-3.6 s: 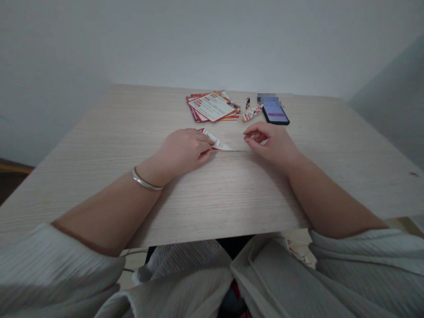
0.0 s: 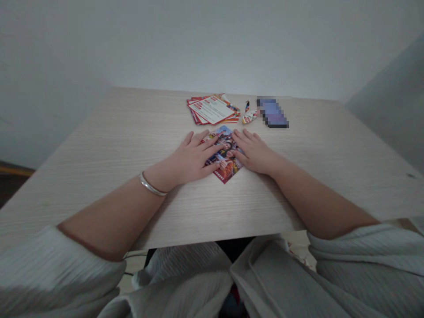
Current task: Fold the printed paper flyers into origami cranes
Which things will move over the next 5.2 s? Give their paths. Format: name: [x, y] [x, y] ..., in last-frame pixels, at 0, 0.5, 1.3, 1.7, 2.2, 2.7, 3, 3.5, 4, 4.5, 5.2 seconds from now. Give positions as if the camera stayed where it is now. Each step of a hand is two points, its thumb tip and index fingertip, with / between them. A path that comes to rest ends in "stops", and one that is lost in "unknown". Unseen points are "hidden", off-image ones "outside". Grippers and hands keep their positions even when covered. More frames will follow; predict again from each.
square printed paper flyer: [225, 155] [226, 153] [226, 151] [226, 150] [230, 140] [229, 145] [227, 146] [230, 148] [230, 142] [229, 138] [232, 135]
left hand: [219, 164]/[224, 146] [206, 150]/[211, 139] [213, 161]/[214, 147] [215, 162]/[216, 150] [212, 148]/[207, 153] [217, 150]/[211, 137] [215, 152]/[211, 143] [210, 151]/[206, 139] [211, 148]/[208, 149] [209, 151]/[209, 151] [214, 156]/[214, 155]
right hand: [232, 151]/[229, 136] [243, 143]/[242, 132] [234, 167]/[225, 148] [232, 176]/[221, 153] [239, 151]/[234, 150] [231, 150]/[232, 123] [232, 151]/[230, 123] [245, 143]/[238, 124] [243, 143]/[239, 142] [243, 159]/[233, 155] [239, 149]/[245, 156]

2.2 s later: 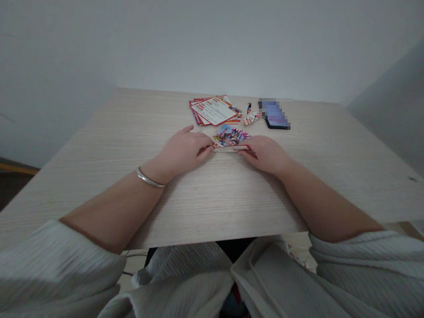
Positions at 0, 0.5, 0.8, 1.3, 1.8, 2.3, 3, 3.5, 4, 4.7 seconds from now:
left hand: [212, 148]/[208, 153] [216, 150]/[211, 138] [215, 152]/[211, 143] [210, 151]/[207, 140] [211, 148]/[208, 149] [209, 151]/[209, 151] [214, 156]/[214, 156] [218, 160]/[221, 157] [218, 162]/[223, 157] [218, 165]/[225, 157]
right hand: [239, 152]/[234, 151] [231, 151]/[232, 123] [232, 151]/[230, 124] [245, 143]/[238, 125] [243, 143]/[239, 143] [243, 159]/[232, 155] [238, 149]/[245, 156] [245, 148]/[252, 153] [245, 148]/[249, 151] [246, 146]/[248, 149]

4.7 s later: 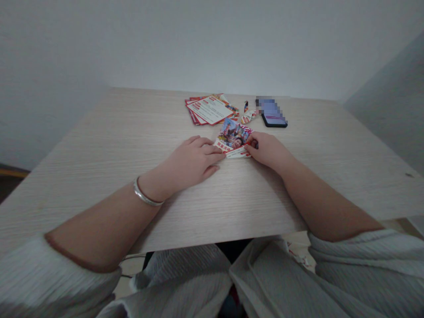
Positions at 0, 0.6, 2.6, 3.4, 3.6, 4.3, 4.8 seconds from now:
left hand: [218, 167]/[224, 158] [222, 177]/[230, 156] [212, 159]/[209, 161] [224, 170]/[223, 156] [225, 171]/[224, 156] [225, 171]/[228, 154] [225, 169]/[229, 153]
right hand: [246, 146]/[248, 149] [232, 151]/[234, 153] [238, 151]/[237, 154] [244, 146]/[242, 148] [249, 148]/[245, 147] [251, 146]/[247, 147] [239, 152]/[233, 154]

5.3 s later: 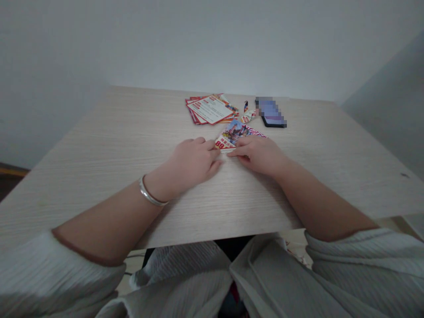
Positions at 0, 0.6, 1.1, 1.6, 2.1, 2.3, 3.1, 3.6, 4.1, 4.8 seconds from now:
square printed paper flyer: [235, 138] [235, 137] [238, 139] [239, 141] [239, 141] [239, 141] [230, 139] stops
left hand: [222, 162]/[214, 160] [219, 161]/[216, 158] [219, 160]/[212, 158] [215, 156]/[206, 158] [215, 157]/[208, 157] [215, 157]/[210, 157] [214, 153]/[212, 153] [216, 151]/[211, 153] [218, 150]/[212, 153] [213, 148]/[210, 153]
right hand: [238, 155]/[230, 158] [237, 155]/[231, 159] [251, 157]/[246, 161] [261, 159]/[256, 163] [264, 157]/[261, 162] [257, 150]/[260, 154] [236, 155]/[233, 152] [237, 147]/[234, 147] [231, 148]/[230, 148] [242, 147]/[240, 147]

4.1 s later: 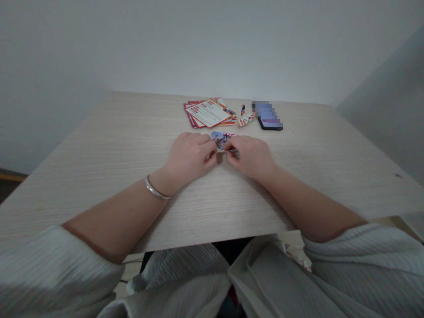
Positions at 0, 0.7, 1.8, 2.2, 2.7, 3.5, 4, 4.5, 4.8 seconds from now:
square printed paper flyer: [222, 142] [225, 142] [220, 142] [222, 141] [232, 138] [223, 140] [218, 138] [219, 140] [220, 155]
left hand: [215, 153]/[210, 155] [210, 151]/[208, 156] [212, 152]/[209, 156] [204, 150]/[202, 154] [192, 145]/[191, 149] [208, 148]/[204, 150] [202, 147]/[199, 151] [212, 153]/[210, 152] [218, 162]/[219, 158]
right hand: [228, 151]/[227, 151] [239, 150]/[237, 150] [222, 152]/[222, 154] [233, 148]/[230, 150] [249, 141]/[244, 142] [237, 146]/[229, 144] [251, 138]/[248, 139] [229, 149]/[224, 132] [230, 150]/[226, 149]

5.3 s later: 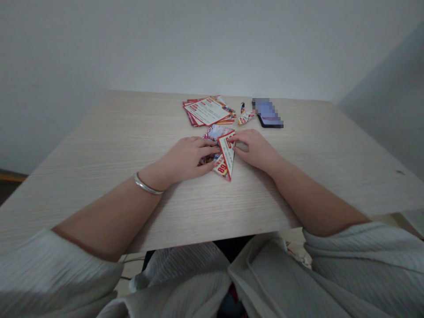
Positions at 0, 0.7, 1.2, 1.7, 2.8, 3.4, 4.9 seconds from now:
square printed paper flyer: [221, 152] [216, 149] [214, 149] [215, 151] [213, 151] [211, 151] [211, 147]
left hand: [217, 163]/[221, 153] [216, 167]/[213, 152] [216, 167]/[212, 155] [217, 176]/[217, 162] [206, 151]/[205, 151] [202, 150]/[199, 149] [204, 152]/[200, 153]
right hand: [233, 148]/[225, 144] [231, 158]/[225, 156] [227, 167]/[222, 160] [236, 156]/[231, 158] [231, 161]/[228, 163] [228, 159]/[220, 158] [227, 155]/[221, 157]

